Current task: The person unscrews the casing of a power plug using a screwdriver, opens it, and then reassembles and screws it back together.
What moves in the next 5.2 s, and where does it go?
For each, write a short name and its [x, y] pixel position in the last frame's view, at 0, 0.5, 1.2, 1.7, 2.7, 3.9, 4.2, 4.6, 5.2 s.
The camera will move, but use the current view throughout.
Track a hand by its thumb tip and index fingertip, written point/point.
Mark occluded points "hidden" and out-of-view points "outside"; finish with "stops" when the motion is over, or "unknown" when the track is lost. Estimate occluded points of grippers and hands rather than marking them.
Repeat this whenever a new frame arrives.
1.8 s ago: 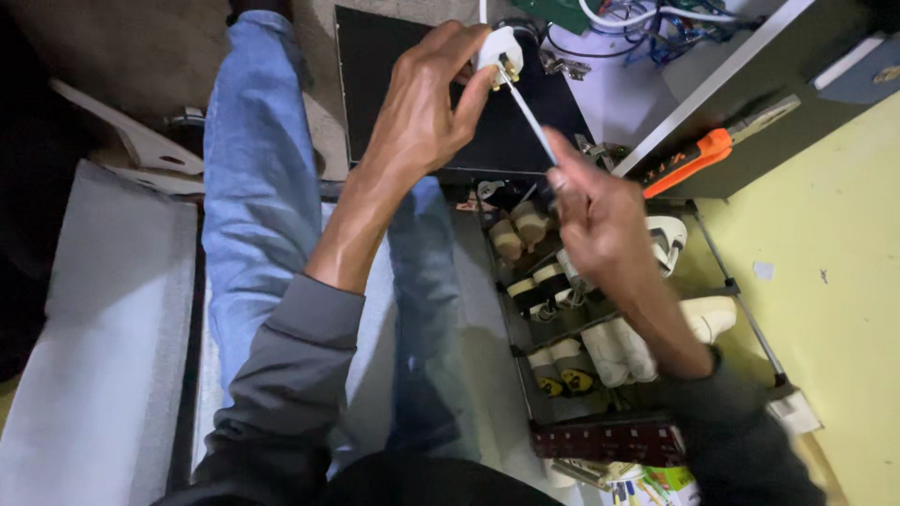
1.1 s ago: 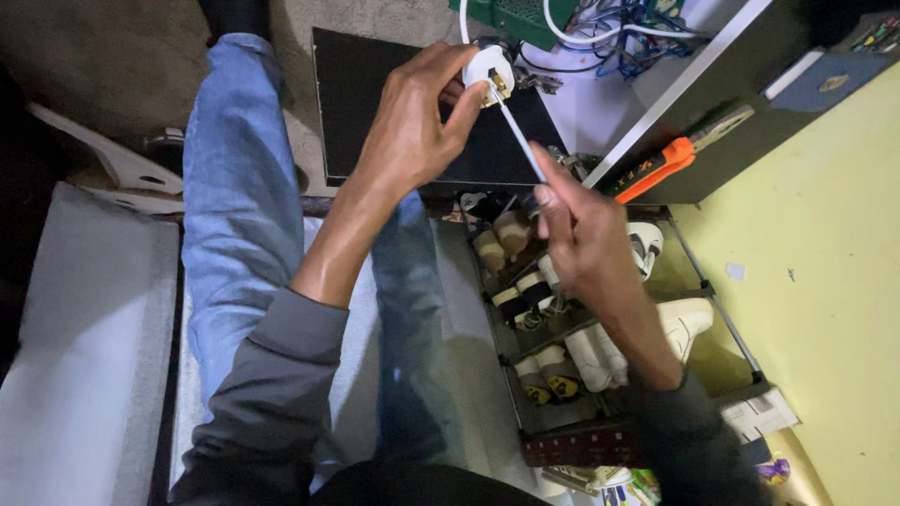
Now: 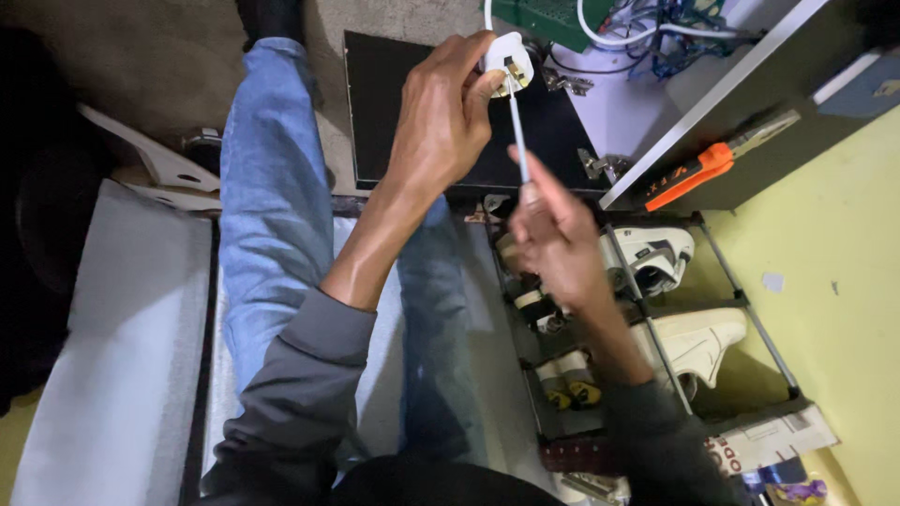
white three-pin power plug with cord: [509, 62] [503, 62] [502, 54] [500, 65] [505, 75] [508, 79] [512, 77] [515, 81] [506, 80]
clear-handled tester screwdriver: [523, 166] [558, 124] [509, 177] [558, 129] [523, 176] [508, 186] [520, 184] [553, 180] [548, 133]
left hand: [493, 76]/[492, 34] [486, 73]/[494, 36] [485, 73]/[494, 32] [493, 70]/[494, 33] [497, 79]/[499, 49] [497, 78]/[499, 60] [504, 79]/[507, 51] [507, 74]/[509, 52] [503, 74]/[503, 62]
right hand: [529, 194]/[515, 151] [593, 177]/[583, 108] [528, 180]/[493, 149] [581, 176]/[573, 120] [535, 187]/[499, 179] [516, 175]/[492, 168] [540, 197]/[505, 177] [554, 213]/[552, 165] [589, 182]/[566, 135]

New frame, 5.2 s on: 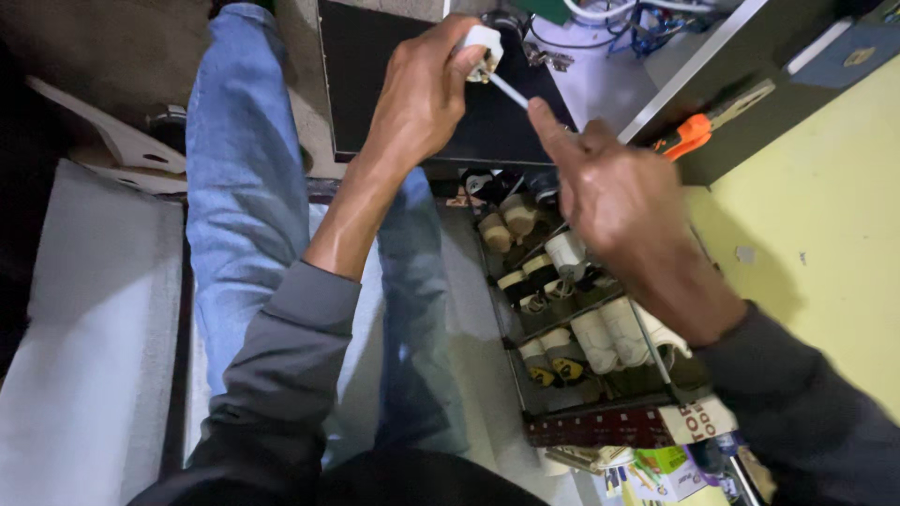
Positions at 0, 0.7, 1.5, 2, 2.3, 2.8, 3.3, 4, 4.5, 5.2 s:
white three-pin power plug with cord: [482, 51] [489, 32] [488, 49] [473, 45] [477, 45] [491, 52] [483, 16] [461, 5] [483, 11] [488, 32]
clear-handled tester screwdriver: [525, 104] [490, 143] [531, 113] [518, 135] [495, 146] [487, 159] [523, 150] [516, 107] [522, 124] [537, 106]
left hand: [480, 44]/[479, 33] [481, 28]/[484, 9] [486, 46]/[486, 31] [468, 40]/[468, 19] [471, 39]/[468, 29] [474, 41]/[470, 41] [465, 3]/[482, 6] outside [468, 5]/[483, 2] [476, 17]/[494, 15]
right hand: [566, 153]/[542, 106] [513, 166]/[494, 133] [567, 154]/[547, 114] [527, 154]/[516, 124] [510, 161]/[494, 135] [503, 172]/[481, 134] [534, 173]/[497, 151] [517, 132]/[489, 107] [523, 154]/[527, 108] [557, 153]/[552, 101]

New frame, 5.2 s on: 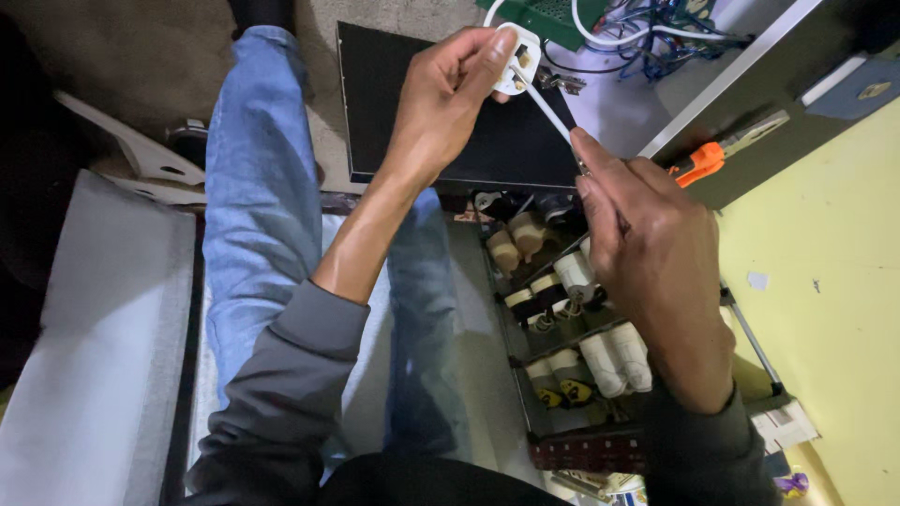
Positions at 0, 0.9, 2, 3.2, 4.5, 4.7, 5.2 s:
white three-pin power plug with cord: [516, 58] [527, 51] [508, 44] [508, 25] outside outside outside
clear-handled tester screwdriver: [567, 136] [578, 126] [527, 150] [550, 106] outside [589, 47] outside
left hand: [506, 44]/[522, 41] [515, 51]/[522, 33] [503, 38]/[504, 25] [469, 9]/[512, 14] [486, 42]/[499, 54] [499, 45]/[519, 71] [493, 9]/[494, 77]
right hand: [585, 182]/[582, 132] [608, 177]/[591, 125] [541, 168]/[528, 139] [531, 113]/[510, 104] [575, 59]/[557, 33] [588, 24]/[557, 6] [622, 10]/outside

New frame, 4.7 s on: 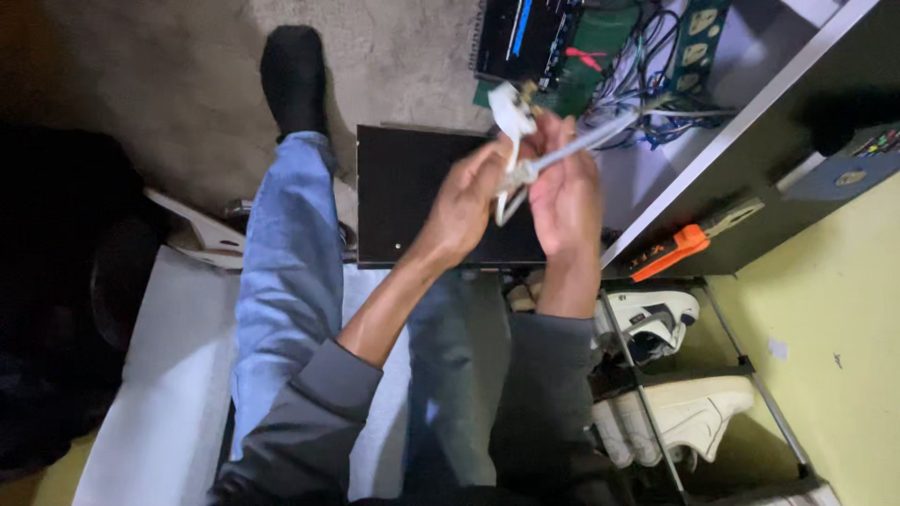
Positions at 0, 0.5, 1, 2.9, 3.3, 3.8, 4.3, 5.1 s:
white three-pin power plug with cord: [512, 110] [572, 95] [575, 113] hidden hidden hidden hidden outside
clear-handled tester screwdriver: [577, 145] [471, 76] [490, 80] [457, 58] [457, 51] [439, 91] [487, 32] [467, 91]
left hand: [495, 149]/[517, 164] [485, 126]/[493, 174] [522, 146]/[496, 163] [491, 104]/[510, 123] [490, 98]/[508, 116] [472, 155]/[488, 172] [506, 107]/[517, 130] [469, 134]/[489, 153]
right hand: [573, 127]/[547, 109] [600, 116]/[588, 93] [600, 143]/[582, 90] [719, 19]/[733, 25] [696, 47]/[708, 49] [691, 40]/[699, 41] outside [568, 133]/[618, 97]

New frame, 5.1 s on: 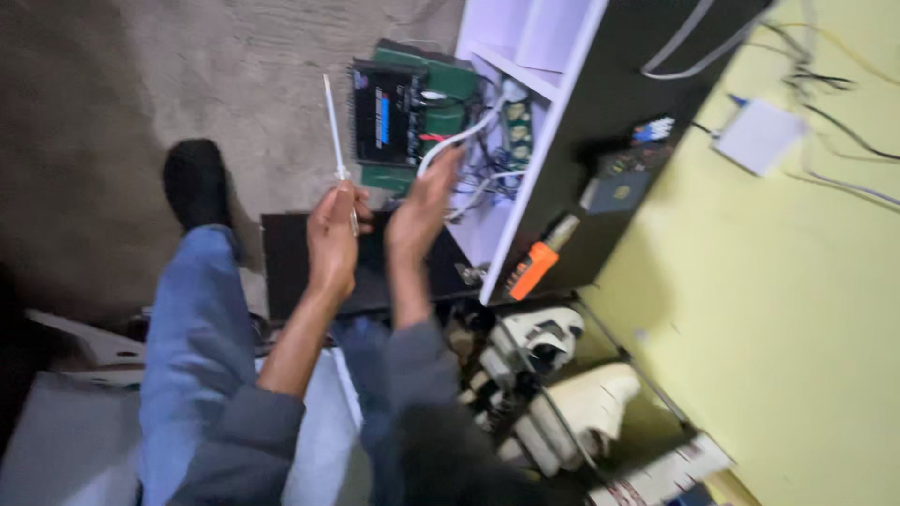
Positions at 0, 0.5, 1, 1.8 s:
clear-handled tester screwdriver: [339, 155] [374, 168] [330, 159] [339, 147]
left hand: [346, 186]/[366, 202] [373, 229]/[380, 228] [341, 194]/[360, 202] [349, 179]/[370, 189]
right hand: [422, 178]/[455, 152] [431, 231]/[438, 217] [512, 75]/[524, 55] [506, 96]/[517, 78]

